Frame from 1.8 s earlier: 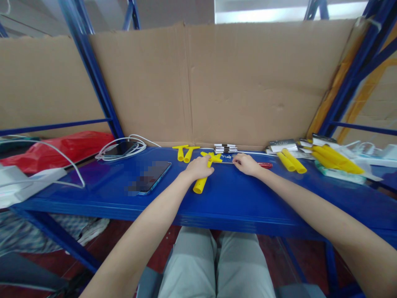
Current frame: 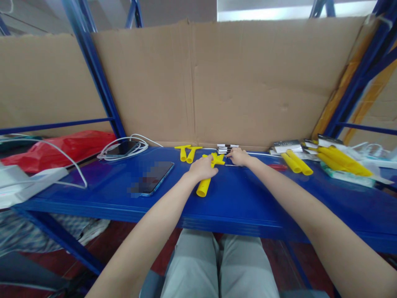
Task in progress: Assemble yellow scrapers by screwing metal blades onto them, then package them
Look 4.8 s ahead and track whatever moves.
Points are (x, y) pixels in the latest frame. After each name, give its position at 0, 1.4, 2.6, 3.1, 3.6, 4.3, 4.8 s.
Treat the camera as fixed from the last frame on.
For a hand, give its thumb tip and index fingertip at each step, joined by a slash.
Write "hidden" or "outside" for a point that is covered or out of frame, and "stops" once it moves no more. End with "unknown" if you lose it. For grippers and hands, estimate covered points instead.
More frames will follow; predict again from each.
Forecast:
left hand: (215, 170)/(213, 161) (220, 176)/(222, 160) (213, 169)/(210, 156) (220, 174)/(221, 158) stops
right hand: (230, 158)/(225, 158) (230, 156)/(230, 159) (227, 157)/(225, 154) (245, 153)/(244, 150) (245, 153)/(244, 151) (243, 164)/(243, 165) (246, 157)/(247, 160)

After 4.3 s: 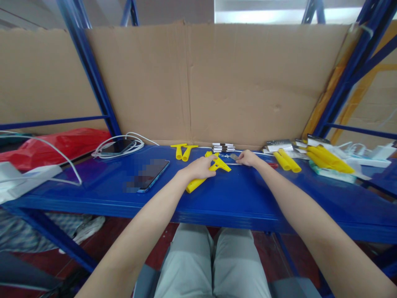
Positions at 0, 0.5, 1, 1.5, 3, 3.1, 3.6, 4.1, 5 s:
flat metal scraper blade: (236, 158) (237, 155) (227, 157) (226, 162) (225, 161) (225, 162) (226, 161) (225, 162) (228, 167)
left hand: (215, 172)/(218, 156) (214, 173)/(218, 157) (211, 172)/(217, 157) (210, 171)/(218, 155) (208, 169)/(224, 161) (208, 169)/(223, 161) (208, 169)/(225, 160) (208, 170)/(224, 162) (210, 172)/(227, 164)
right hand: (237, 162)/(238, 164) (240, 156)/(241, 158) (224, 156)/(232, 159) (223, 163)/(230, 166) (223, 164)/(234, 169) (224, 167)/(233, 170) (225, 168)/(231, 167) (224, 169)/(233, 168) (220, 156)/(226, 160)

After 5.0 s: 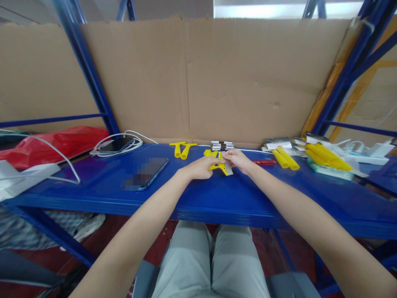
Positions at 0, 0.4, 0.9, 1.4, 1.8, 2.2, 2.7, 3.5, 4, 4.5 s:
yellow T-shaped scraper handle: (203, 170) (203, 170) (200, 168) (195, 169) (192, 170) (193, 170) stops
flat metal scraper blade: (226, 165) (226, 164) (221, 159) (215, 165) (212, 166) (213, 167) stops
left hand: (208, 170)/(226, 162) (208, 169)/(225, 161) (206, 166)/(220, 156) (205, 170)/(215, 163) (203, 170)/(213, 167) stops
right hand: (219, 154)/(225, 158) (219, 153)/(226, 157) (221, 159)/(221, 159) (230, 159)/(228, 161) (233, 158)/(230, 160) (229, 159)/(226, 162) (218, 157)/(216, 155) (217, 159)/(214, 158) (218, 159)/(214, 157) (220, 157)/(218, 156)

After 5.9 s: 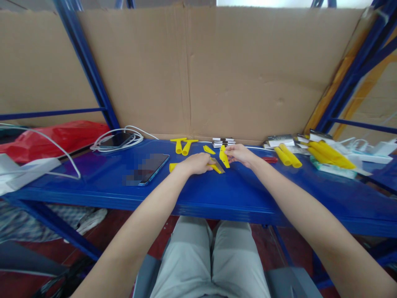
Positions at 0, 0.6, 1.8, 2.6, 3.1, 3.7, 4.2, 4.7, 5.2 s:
yellow plastic clamp plate: (224, 156) (220, 162) (218, 166) (219, 163) (223, 160) (224, 161) (224, 164) (220, 165) (220, 166)
left hand: (212, 168)/(214, 167) (211, 169)/(212, 164) (211, 168)/(215, 164) (213, 163)/(215, 162) (216, 161)/(222, 154) (216, 165)/(226, 160) (217, 167)/(226, 163) (214, 167)/(221, 165) (214, 168)/(220, 165)
right hand: (222, 154)/(222, 153) (218, 158)/(218, 156) (216, 160)/(214, 159) (218, 159)/(220, 164) (220, 156)/(220, 156) (223, 158)/(221, 159) (222, 160)/(223, 163) (235, 150)/(235, 153) (229, 151)/(222, 151)

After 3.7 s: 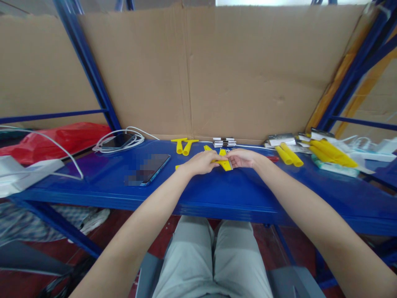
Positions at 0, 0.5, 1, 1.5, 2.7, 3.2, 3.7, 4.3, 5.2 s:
left hand: (217, 165)/(227, 159) (218, 167)/(227, 162) (214, 167)/(222, 165) (215, 167)/(221, 165) (215, 168)/(222, 165) (215, 168)/(222, 165) (215, 168)/(223, 165) (218, 168)/(225, 166) (219, 168)/(226, 166)
right hand: (224, 157)/(222, 158) (223, 160)/(224, 162) (236, 150)/(235, 152) (229, 151)/(223, 150) (224, 155)/(223, 156) (224, 156)/(222, 157) (225, 152)/(224, 154) (225, 157)/(223, 158) (224, 156)/(223, 155)

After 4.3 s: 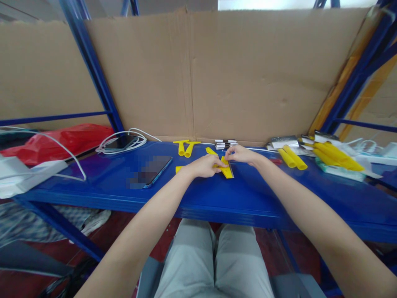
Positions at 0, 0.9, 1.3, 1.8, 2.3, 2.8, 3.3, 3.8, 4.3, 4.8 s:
left hand: (220, 171)/(227, 168) (221, 170)/(228, 168) (221, 170)/(229, 167) (221, 170)/(229, 167) (222, 171)/(230, 167) (222, 171)/(230, 169) (222, 170)/(230, 167) (222, 170)/(230, 168) (219, 167)/(227, 165) (217, 166)/(224, 158)
right hand: (227, 159)/(225, 160) (226, 158)/(225, 157) (225, 159)/(225, 157) (226, 158)/(224, 157) (225, 160)/(223, 158) (225, 160)/(221, 157) (224, 160)/(221, 157) (223, 160)/(220, 157) (223, 159)/(222, 155) (222, 160)/(220, 152)

